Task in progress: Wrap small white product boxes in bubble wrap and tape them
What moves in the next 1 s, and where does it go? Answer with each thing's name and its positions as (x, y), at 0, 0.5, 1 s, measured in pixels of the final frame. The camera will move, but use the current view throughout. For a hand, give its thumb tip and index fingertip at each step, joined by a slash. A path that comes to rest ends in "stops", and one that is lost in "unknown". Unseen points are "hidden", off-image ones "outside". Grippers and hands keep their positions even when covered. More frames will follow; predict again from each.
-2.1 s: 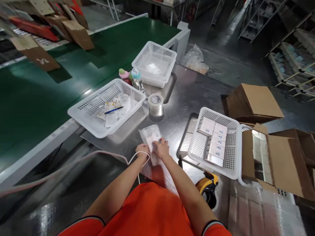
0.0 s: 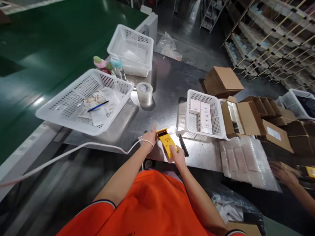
yellow tape dispenser: (167, 142) (168, 146) (181, 150)
left hand: (156, 138)/(155, 126) (163, 140)/(160, 131) (163, 141)/(160, 131)
right hand: (171, 146)/(172, 153) (169, 142)/(169, 149) (182, 148)/(182, 155)

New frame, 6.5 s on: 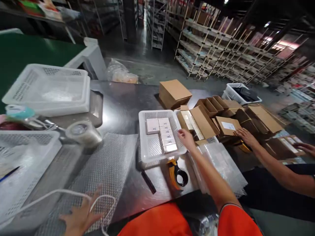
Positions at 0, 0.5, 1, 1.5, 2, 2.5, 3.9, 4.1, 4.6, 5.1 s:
long bubble wrap sheet: hidden (95, 185) (86, 189) (89, 190) (89, 190) (88, 189) (88, 191) (89, 190) (87, 192) (86, 194)
long white product box: hidden hidden (188, 116) (108, 151) (110, 155) (108, 154) (108, 154) (108, 154) (108, 154) (103, 156)
small white product box: (153, 127) (153, 127) (153, 127) (153, 127) (153, 127) (153, 127) (107, 162) (106, 162) (105, 165) (100, 165)
right hand: (176, 135)/(175, 134) (190, 128)/(188, 128) (191, 118)/(194, 117) (112, 155)/(114, 149) (119, 160)/(117, 154) (138, 140)/(136, 135) (106, 167)/(108, 164) (107, 168)/(105, 165) (102, 177)/(101, 177) (112, 168)/(95, 172)

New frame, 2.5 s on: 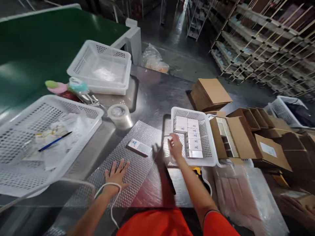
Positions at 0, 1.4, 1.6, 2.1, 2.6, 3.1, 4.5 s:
long bubble wrap sheet: (118, 170) (119, 173) (120, 173) (118, 174) (117, 175) (117, 173) (109, 177)
small white product box: (181, 126) (137, 151) (136, 151) (134, 153) (131, 153) (137, 151) (133, 151)
left hand: (125, 182)/(128, 162) (123, 179)/(130, 160) (123, 179)/(130, 161) (123, 178)/(130, 161) (123, 179)/(130, 160) (126, 173)/(129, 161) (135, 151)/(134, 158)
right hand: (169, 140)/(168, 134) (136, 156)/(138, 154) (136, 157)/(135, 154) (131, 164)/(131, 164) (141, 159)/(127, 158) (149, 135)/(148, 128) (138, 151)/(138, 145)

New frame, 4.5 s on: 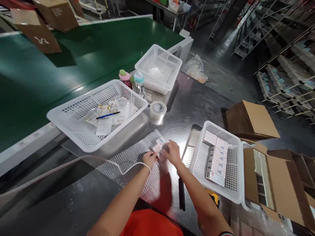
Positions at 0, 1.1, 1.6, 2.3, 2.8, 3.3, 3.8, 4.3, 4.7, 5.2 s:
black utility knife: (182, 194) (182, 194) (182, 194) (182, 194) (182, 194) (182, 194) (178, 189) (175, 184) (134, 163) (129, 168)
long bubble wrap sheet: (133, 164) (123, 168) (117, 174) (109, 183) (89, 202) (104, 191) (113, 187) (110, 187) (97, 190) (92, 192)
long white product box: (162, 144) (151, 145) hidden hidden hidden hidden hidden hidden hidden hidden
bubble-wrapped box bundle: hidden hidden hidden (161, 145) (143, 161) (155, 152) (157, 158) stops
right hand: (162, 151)/(163, 145) (154, 156)/(158, 151) unknown

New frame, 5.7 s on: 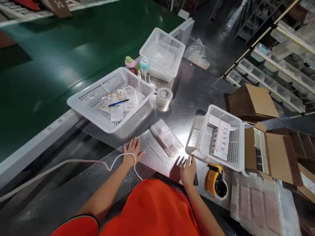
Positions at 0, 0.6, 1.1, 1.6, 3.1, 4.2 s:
yellow tape dispenser: (216, 182) (216, 182) (216, 182) (216, 182) (172, 149) (176, 171)
black utility knife: (195, 177) (194, 171) (193, 168) stops
long bubble wrap sheet: (118, 167) (103, 172) hidden hidden hidden hidden
bubble-wrapped box bundle: (166, 138) (161, 134) (168, 138) (164, 139) (156, 152) (170, 152)
left hand: (143, 150)/(139, 139) (110, 163)/(110, 155) (155, 140)/(153, 142) (161, 141)/(159, 138) (164, 160)/(168, 153) (163, 161)/(166, 144)
right hand: (184, 162)/(187, 154) (165, 143)/(164, 135) (168, 143)/(168, 135) (163, 149)/(165, 139) (175, 149)/(176, 154) (179, 172)/(180, 178)

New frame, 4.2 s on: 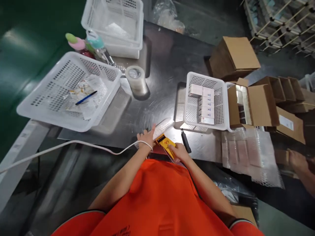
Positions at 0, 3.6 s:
yellow tape dispenser: (166, 146) (168, 152)
left hand: (153, 141)/(152, 125) (83, 184)/(81, 188)
right hand: (169, 146)/(172, 151) (153, 121)/(159, 116)

